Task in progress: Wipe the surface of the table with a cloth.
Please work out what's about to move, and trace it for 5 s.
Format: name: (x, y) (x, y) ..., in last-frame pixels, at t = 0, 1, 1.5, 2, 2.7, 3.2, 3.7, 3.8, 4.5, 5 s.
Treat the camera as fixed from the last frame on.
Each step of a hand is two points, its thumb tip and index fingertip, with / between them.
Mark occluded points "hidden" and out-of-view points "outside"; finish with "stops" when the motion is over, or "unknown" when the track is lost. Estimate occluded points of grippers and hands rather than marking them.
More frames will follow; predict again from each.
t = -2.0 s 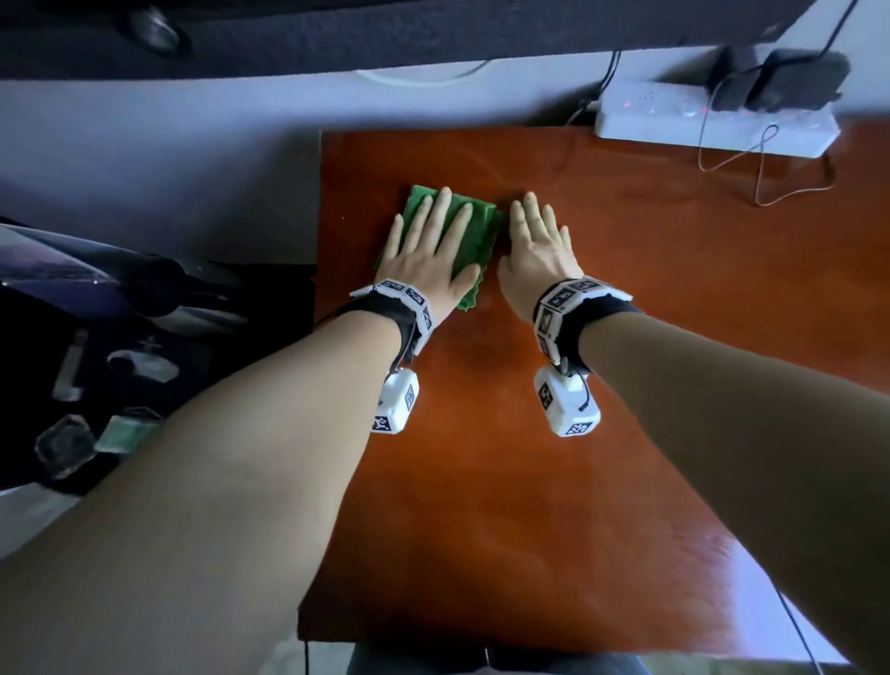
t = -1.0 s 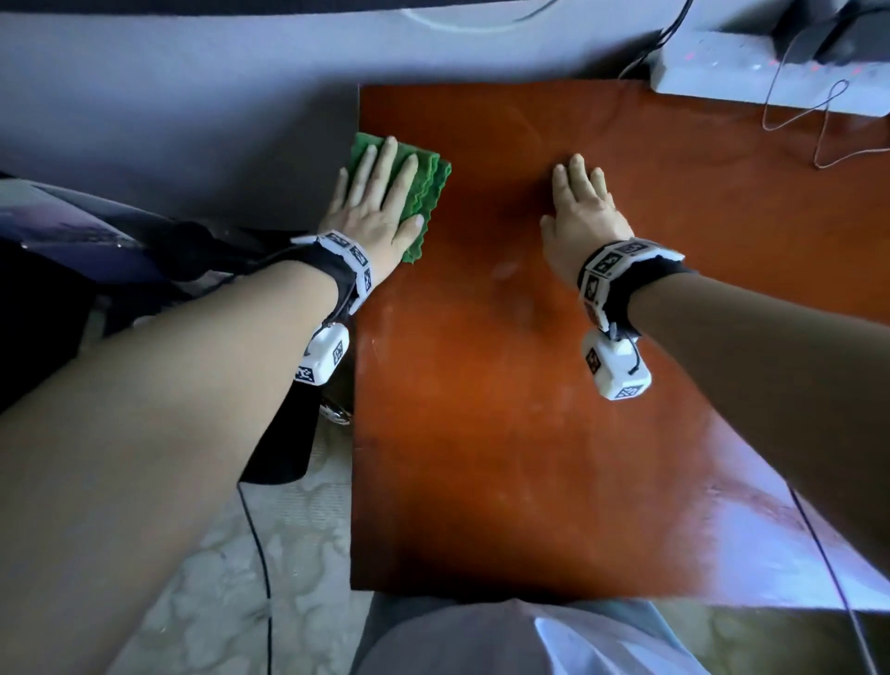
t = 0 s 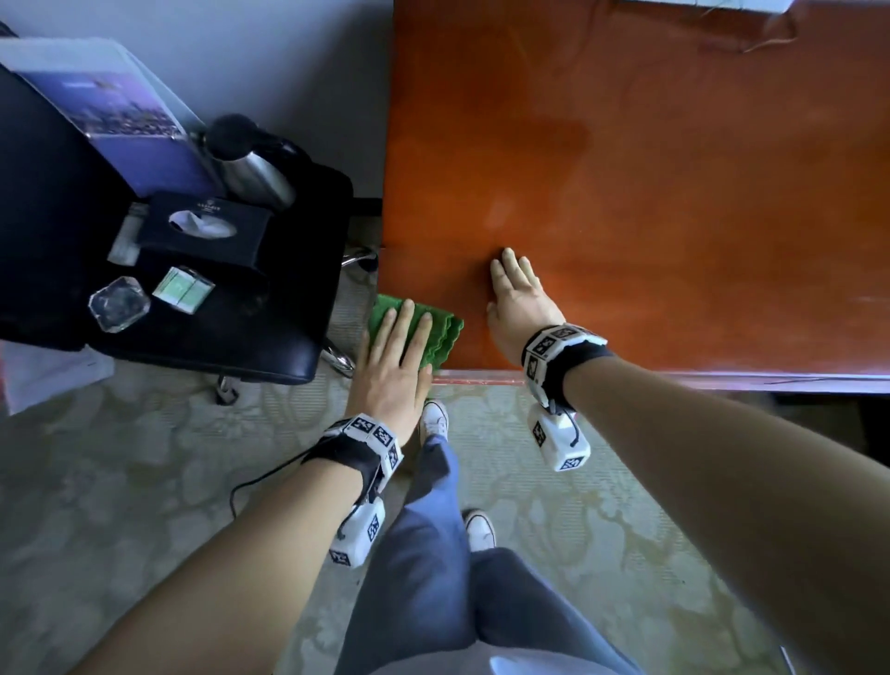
green cloth: (414, 334) (578, 327) (557, 310) (563, 370) (706, 449) (655, 404) (675, 294) (700, 305) (837, 97) (710, 272)
left hand: (423, 366)/(424, 321) (607, 321)/(588, 289) (498, 260)/(492, 248) (557, 167)/(535, 250) (775, 220)/(766, 298) outside/(814, 282) (703, 168)/(751, 151) (733, 155)/(765, 146) (780, 71)/(830, 53) (638, 305)/(671, 302)
right hand: (497, 301)/(498, 260) (702, 261)/(647, 246) (726, 233)/(643, 220) (696, 302)/(648, 256) outside/(851, 317) (835, 219)/(791, 189) (867, 242)/(852, 201) outside outside (745, 316)/(716, 304)

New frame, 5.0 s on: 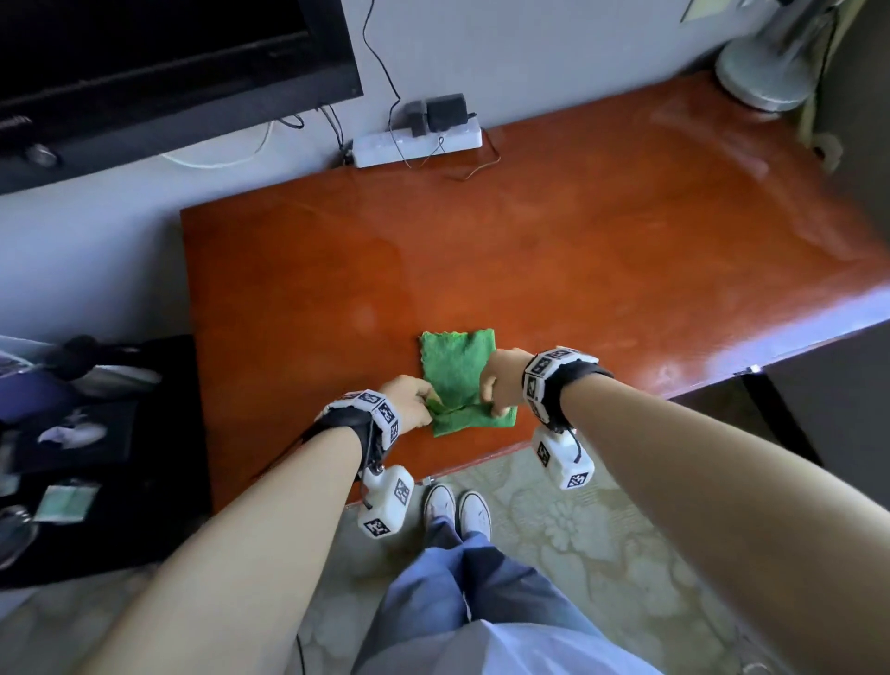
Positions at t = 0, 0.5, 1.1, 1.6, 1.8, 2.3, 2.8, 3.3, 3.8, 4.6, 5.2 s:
green cloth: (463, 379) (455, 360) (499, 349) (666, 270) (768, 241) (843, 238) (838, 235) (787, 157) (694, 89) (795, 185) (763, 125)
left hand: (419, 422)/(437, 416) (400, 350)/(399, 327) (458, 350)/(463, 323) (588, 255)/(589, 256) (673, 246)/(664, 240) (741, 245)/(738, 215) (713, 222)/(706, 195) (669, 165)/(650, 141) (650, 163)/(640, 130) (651, 159)/(638, 133) (666, 154)/(646, 129)
right hand: (495, 408)/(483, 397) (484, 342)/(463, 330) (504, 378)/(479, 342) (694, 268)/(678, 257) (805, 241)/(786, 234) (820, 268)/(827, 242) (782, 251)/(816, 227) (732, 175)/(768, 150) (653, 114)/(673, 87) (767, 222)/(767, 184) (733, 149)/(738, 119)

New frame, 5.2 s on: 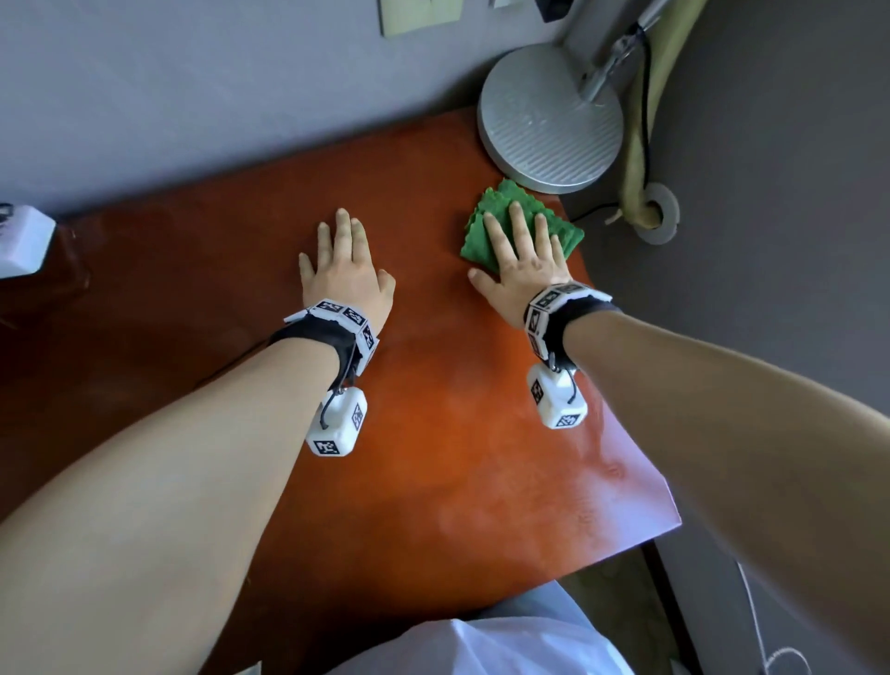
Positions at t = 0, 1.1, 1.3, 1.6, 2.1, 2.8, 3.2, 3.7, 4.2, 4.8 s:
green cloth: (519, 231) (438, 170) (351, 155) (243, 222) (425, 134) (138, 215) (148, 240) (109, 230) (169, 232) (450, 323)
left hand: (376, 272)/(352, 224) (310, 278)/(277, 228) (239, 309)/(193, 266) (223, 321)/(190, 276) (215, 321)/(187, 271) (116, 366)/(87, 328) (123, 330)/(86, 295) (74, 321)/(54, 277) (101, 365)/(75, 321) (192, 437)/(165, 389)
right hand: (473, 270)/(491, 213) (386, 214)/(413, 156) (308, 212)/(323, 149) (232, 280)/(214, 225) (372, 153)/(411, 111) (128, 274)/(97, 216) (149, 302)/(114, 244) (93, 295)/(67, 239) (150, 289)/(139, 225) (414, 356)/(431, 301)

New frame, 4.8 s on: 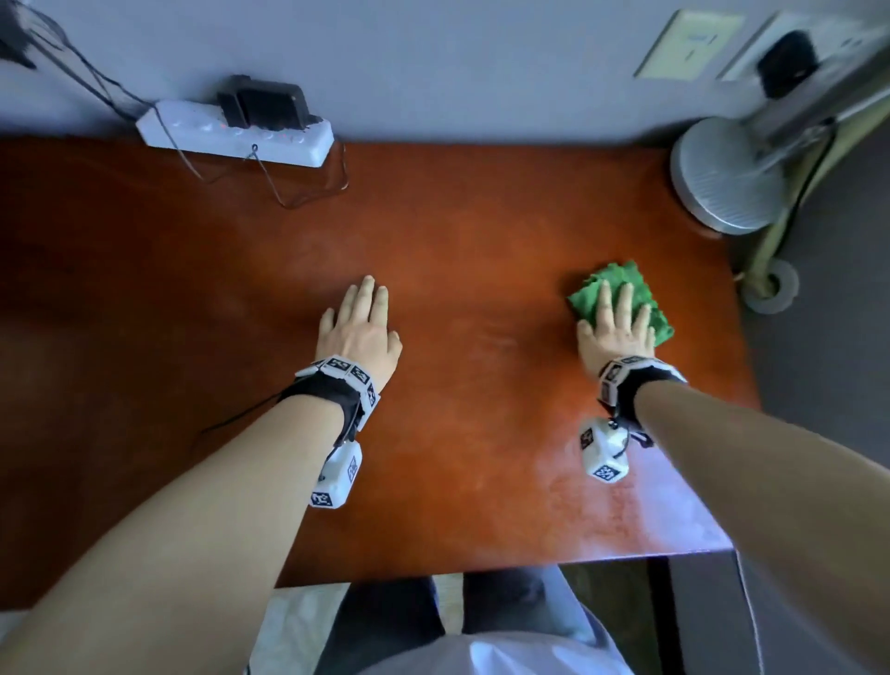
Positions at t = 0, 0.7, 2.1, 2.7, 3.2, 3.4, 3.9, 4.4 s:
green cloth: (622, 303) (622, 377) (530, 531) (428, 519) (419, 492) (414, 411) (380, 265) (304, 271)
left hand: (389, 330)/(378, 286) (398, 389)/(392, 339) (447, 559)/(452, 503) (326, 591)/(323, 528) (441, 545)/(426, 477) (445, 452)/(423, 395) (409, 299)/(396, 255) (338, 302)/(322, 259)
right hand: (580, 324)/(605, 284) (578, 392)/(604, 352) (495, 575)/(494, 515) (388, 561)/(396, 494) (473, 472)/(482, 419) (470, 404)/(476, 355) (449, 332)/(462, 288) (434, 327)/(459, 287)

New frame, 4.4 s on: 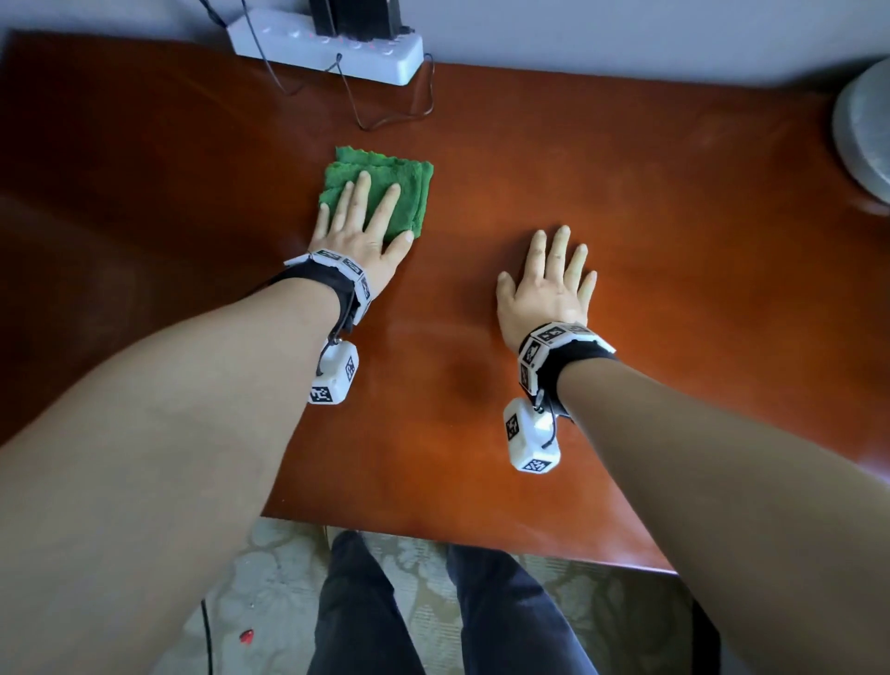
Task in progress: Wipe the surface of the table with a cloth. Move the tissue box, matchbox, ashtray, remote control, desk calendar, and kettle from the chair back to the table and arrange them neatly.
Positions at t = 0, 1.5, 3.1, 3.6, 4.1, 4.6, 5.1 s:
green cloth: (375, 195) outside outside stops
left hand: (407, 234)/(396, 187) outside unknown
right hand: (507, 275)/(543, 234) (109, 387)/(113, 329) unknown

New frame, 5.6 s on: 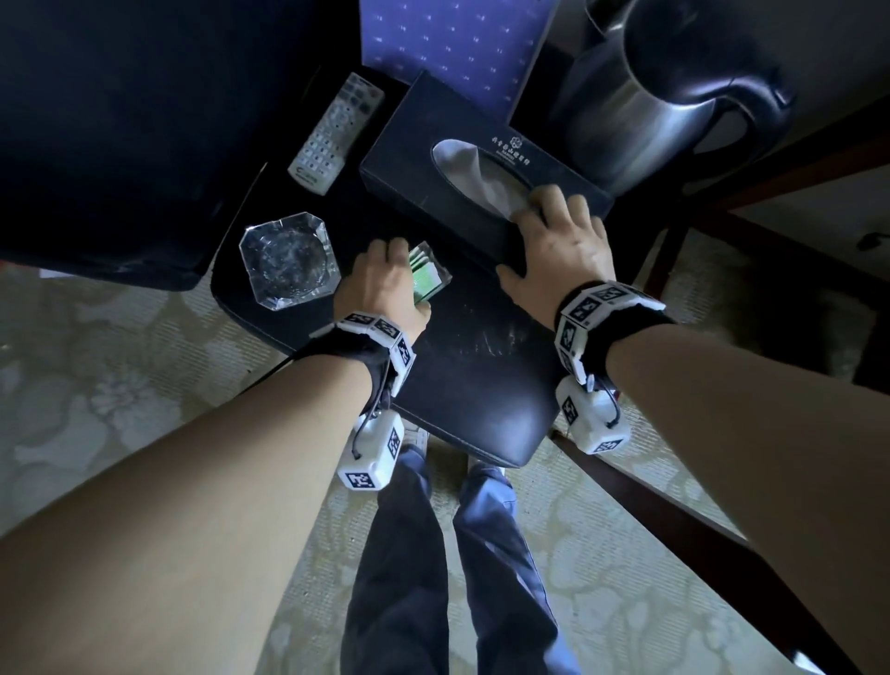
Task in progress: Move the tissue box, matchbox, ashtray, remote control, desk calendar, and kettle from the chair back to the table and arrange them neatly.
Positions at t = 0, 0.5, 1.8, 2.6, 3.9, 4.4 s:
dark tissue box: (481, 181) (482, 180) hidden hidden hidden outside
green and white matchbox: (420, 274) (418, 275) hidden hidden hidden outside

